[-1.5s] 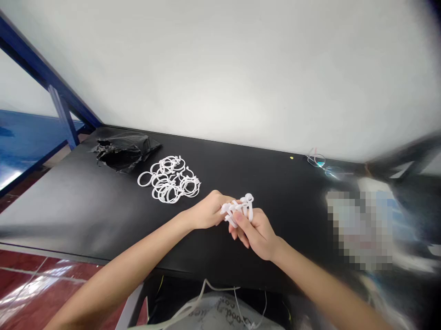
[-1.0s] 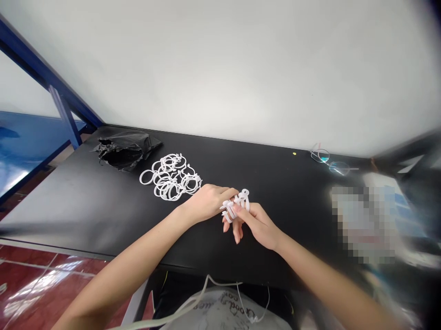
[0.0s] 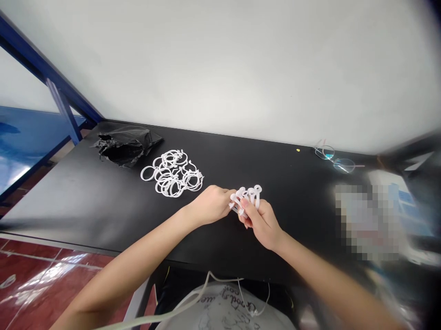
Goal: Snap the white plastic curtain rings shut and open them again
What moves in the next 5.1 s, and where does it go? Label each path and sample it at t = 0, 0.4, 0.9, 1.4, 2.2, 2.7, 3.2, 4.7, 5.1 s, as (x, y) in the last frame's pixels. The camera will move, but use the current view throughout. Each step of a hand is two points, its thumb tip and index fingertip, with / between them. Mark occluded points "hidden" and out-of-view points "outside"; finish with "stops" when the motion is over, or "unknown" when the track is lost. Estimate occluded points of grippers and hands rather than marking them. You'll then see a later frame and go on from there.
bunch of white curtain rings: (245, 200) (249, 201) (253, 181) (218, 172) (260, 182) (249, 176) hidden hidden hidden
pile of white curtain rings: (173, 173) (173, 173) (173, 173) (175, 175) (232, 194) (234, 197) (233, 188) (230, 177) (230, 177)
left hand: (235, 199)/(228, 208) (242, 198)/(232, 212) (198, 177)/(200, 168) (168, 160)/(172, 153) (236, 165)/(241, 158) (222, 232)/(229, 173) (224, 201)/(226, 166) (235, 179)/(223, 199) (224, 172)/(210, 195)
right hand: (242, 199)/(246, 226) (245, 203)/(247, 231) (249, 180)/(248, 198) (204, 180)/(204, 195) (246, 193)/(246, 196) (240, 188)/(242, 189) (259, 176)/(257, 187) (240, 199)/(240, 198) (253, 186)/(255, 195)

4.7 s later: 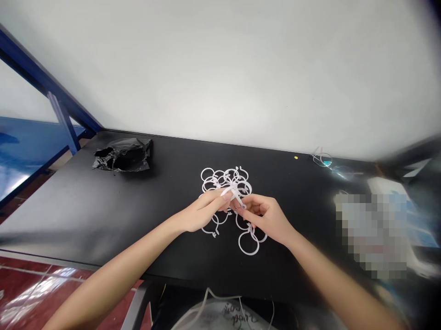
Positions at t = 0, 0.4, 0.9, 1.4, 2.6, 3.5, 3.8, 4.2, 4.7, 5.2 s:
white plastic curtain ring: hidden hidden hidden (224, 195) (216, 192) (228, 204) (230, 202) (228, 214) (172, 193) (167, 195)
left hand: (232, 191)/(220, 211) (221, 183)/(206, 206) (221, 183)/(215, 207) (230, 195)/(229, 219) (221, 193)/(220, 215) (228, 191)/(235, 215) (231, 197)/(235, 190) (240, 227)/(235, 212) (184, 193)/(182, 182) (234, 221)/(235, 201)
right hand: (237, 210)/(238, 208) (251, 197)/(253, 206) (254, 192)/(248, 208) (250, 193)/(249, 189) (253, 191)/(255, 199) (241, 213)/(242, 201) (245, 210)/(241, 207) (240, 223)/(234, 223) (245, 203)/(241, 197) (240, 199)/(238, 202)

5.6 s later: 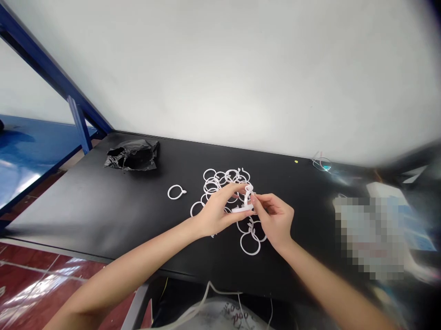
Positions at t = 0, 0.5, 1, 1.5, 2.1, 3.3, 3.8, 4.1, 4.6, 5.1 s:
white plastic curtain ring: (247, 196) (250, 205) (252, 198) (241, 196) (237, 203) (208, 191) (175, 192) stops
white plastic curtain ring: hidden hidden hidden hidden hidden (237, 204) (240, 199) (244, 199) (233, 207) (174, 182)
left hand: (252, 213)/(251, 187) (234, 187)/(229, 192) (240, 198)/(242, 192) (243, 202)/(244, 202) (244, 204)/(250, 197) (219, 191)/(215, 189) (246, 207)/(243, 191) (251, 207)/(250, 199) (243, 213)/(238, 208) (183, 182)/(182, 173)
right hand: (252, 198)/(251, 200) (252, 202)/(250, 201) (254, 197)/(253, 189) (247, 202)/(248, 198) (246, 211)/(245, 211) (242, 198)/(239, 198) (245, 198)/(244, 201) (247, 203)/(245, 195) (245, 209)/(242, 210) (235, 221)/(232, 214)

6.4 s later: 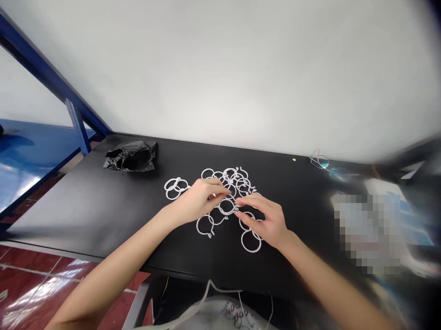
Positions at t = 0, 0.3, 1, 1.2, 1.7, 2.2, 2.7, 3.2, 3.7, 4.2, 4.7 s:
white plastic curtain ring: (227, 205) (231, 200) (233, 209) (199, 183) (188, 191) (174, 201) stops
white plastic curtain ring: (205, 225) (205, 225) (205, 225) (205, 225) (211, 222) (235, 194) (232, 206) (172, 181) (163, 177) stops
white plastic curtain ring: hidden hidden hidden hidden hidden hidden hidden (226, 208) (226, 207) (234, 211) (241, 192)
white plastic curtain ring: hidden hidden hidden hidden hidden hidden hidden (216, 217) (216, 217) (222, 215) (229, 194)
left hand: (226, 196)/(233, 198) (231, 193)/(238, 196) (234, 206)/(231, 208) (205, 186)/(202, 183) (204, 193)/(206, 190) (241, 195)/(246, 188) (244, 210)/(241, 206) (186, 196)/(185, 191) (215, 226)/(214, 217) (232, 220)/(229, 222) (237, 187)/(236, 192)
right hand: (240, 213)/(237, 203) (244, 205)/(240, 200) (238, 215)/(238, 210) (235, 213)/(233, 208) (218, 236)/(209, 242) (247, 205)/(246, 197) (244, 212)/(239, 210) (245, 206)/(243, 195) (237, 212)/(232, 211) (242, 206)/(238, 201) (246, 197)/(245, 190)

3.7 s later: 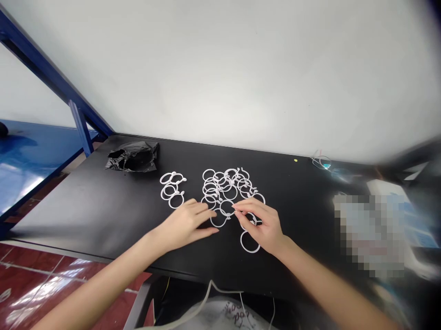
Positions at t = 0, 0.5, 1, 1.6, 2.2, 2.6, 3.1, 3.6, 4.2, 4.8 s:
white plastic curtain ring: (227, 208) (235, 212) (243, 192) (260, 185) (240, 196) (236, 207) (174, 186) hidden hidden hidden
white plastic curtain ring: (218, 217) (224, 215) (231, 195) (212, 200) (210, 201) stops
white plastic curtain ring: hidden hidden hidden hidden hidden hidden hidden (221, 190) (182, 186) (178, 186)
white plastic curtain ring: hidden hidden hidden hidden hidden hidden hidden hidden (236, 202) (244, 193)
left hand: (217, 226)/(215, 217) (234, 220)/(231, 223) (239, 188)/(238, 193) (231, 180)/(224, 190) (239, 199)/(234, 205) (243, 206)/(235, 209) (186, 186)/(182, 188) (225, 187)/(224, 189) (186, 189)/(189, 186) (244, 196)/(245, 206)
right hand: (239, 212)/(233, 212) (244, 206)/(240, 202) (248, 198)/(247, 191) (253, 193)/(255, 194) (246, 199)/(243, 195) (241, 212)/(241, 214) (238, 206)/(235, 206) (237, 206)/(234, 206) (235, 206)/(233, 211) (244, 205)/(238, 206)

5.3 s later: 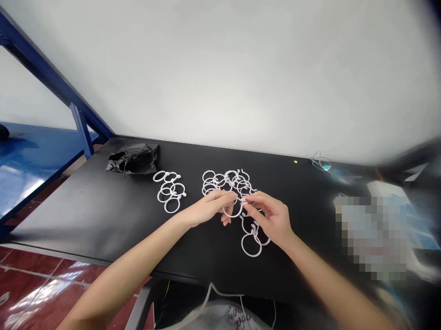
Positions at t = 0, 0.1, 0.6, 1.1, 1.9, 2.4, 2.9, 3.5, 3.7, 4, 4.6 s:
white plastic curtain ring: (233, 207) (232, 209) (237, 219) (189, 191) (180, 186) stops
white plastic curtain ring: hidden hidden (230, 198) (230, 198) (238, 196) (240, 208) (239, 212) (182, 182) (190, 178) stops
white plastic curtain ring: (249, 224) (249, 224) (249, 224) (249, 224) (249, 224) (249, 224) (249, 224) (249, 224) (248, 218) (252, 203) (243, 205)
left hand: (240, 194)/(227, 216) (241, 196)/(224, 215) (238, 220)/(239, 222) (201, 191)/(198, 192) (226, 188)/(228, 185) (243, 204)/(236, 214) (238, 201)/(232, 213) (182, 184)/(175, 189) (188, 186)/(185, 191) (245, 212)/(247, 197) (247, 216)/(250, 202)
right hand: (246, 207)/(242, 202) (245, 209)/(243, 205) (241, 230)/(239, 230) (234, 212)/(229, 208) (244, 209)/(243, 213) (247, 210)/(243, 209) (243, 213)/(241, 218) (252, 215)/(252, 214) (247, 210)/(250, 216) (252, 199)/(255, 200) (255, 201)/(254, 201)

